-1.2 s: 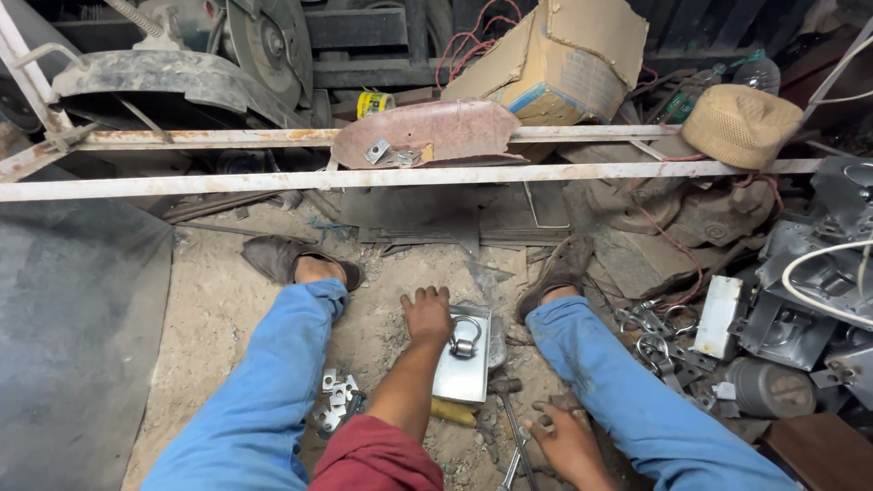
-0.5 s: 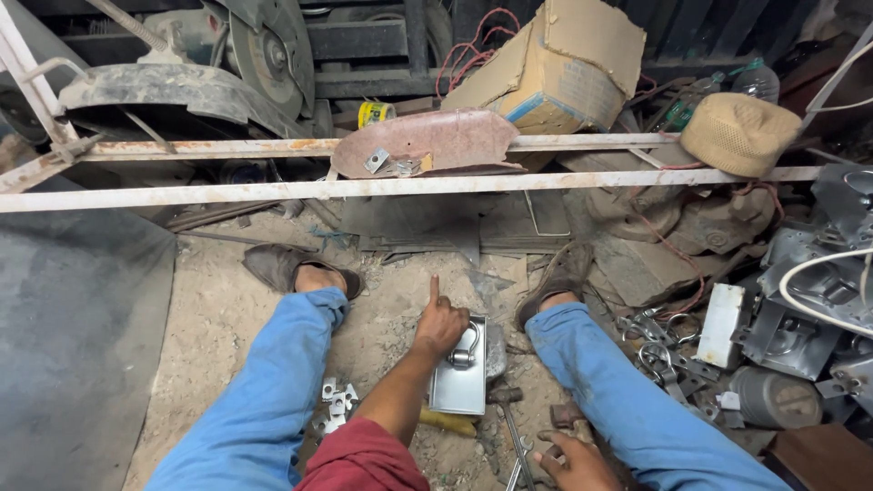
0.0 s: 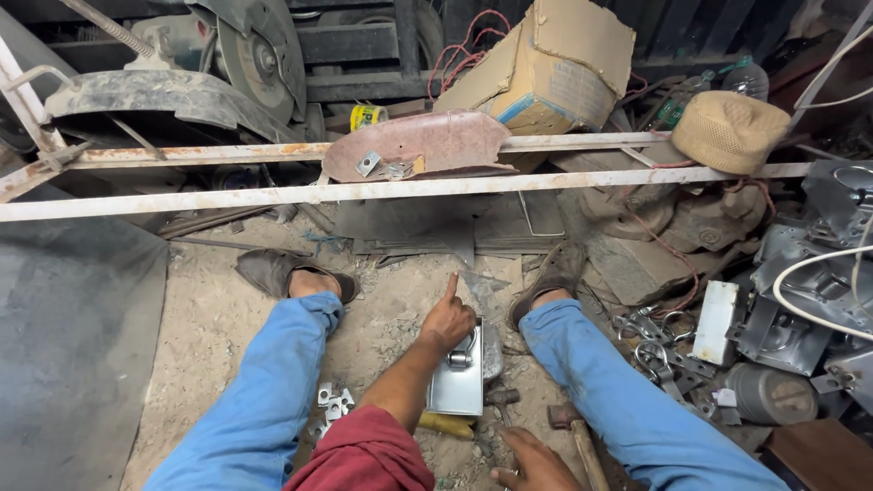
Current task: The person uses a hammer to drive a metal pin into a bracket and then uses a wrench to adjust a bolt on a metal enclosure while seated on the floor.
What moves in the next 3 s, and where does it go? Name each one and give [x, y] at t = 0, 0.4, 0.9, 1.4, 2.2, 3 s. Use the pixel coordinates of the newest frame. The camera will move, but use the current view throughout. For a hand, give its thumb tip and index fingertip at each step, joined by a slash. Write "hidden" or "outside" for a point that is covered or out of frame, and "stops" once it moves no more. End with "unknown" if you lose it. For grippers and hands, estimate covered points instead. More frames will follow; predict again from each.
shiny metal enclosure with ring latch: [456, 370] [460, 368] [466, 359] [446, 373] [438, 388] [434, 385]
left hand: [459, 322]/[457, 320] [463, 340]/[466, 337] [477, 403]/[464, 392] [413, 340]/[419, 369] [391, 362]/[410, 379] [385, 362]/[415, 384]
right hand: [495, 475]/[496, 426] [489, 472]/[491, 436] [498, 453]/[502, 421] [497, 444]/[504, 421] [517, 470]/[527, 456] [529, 438]/[526, 424]

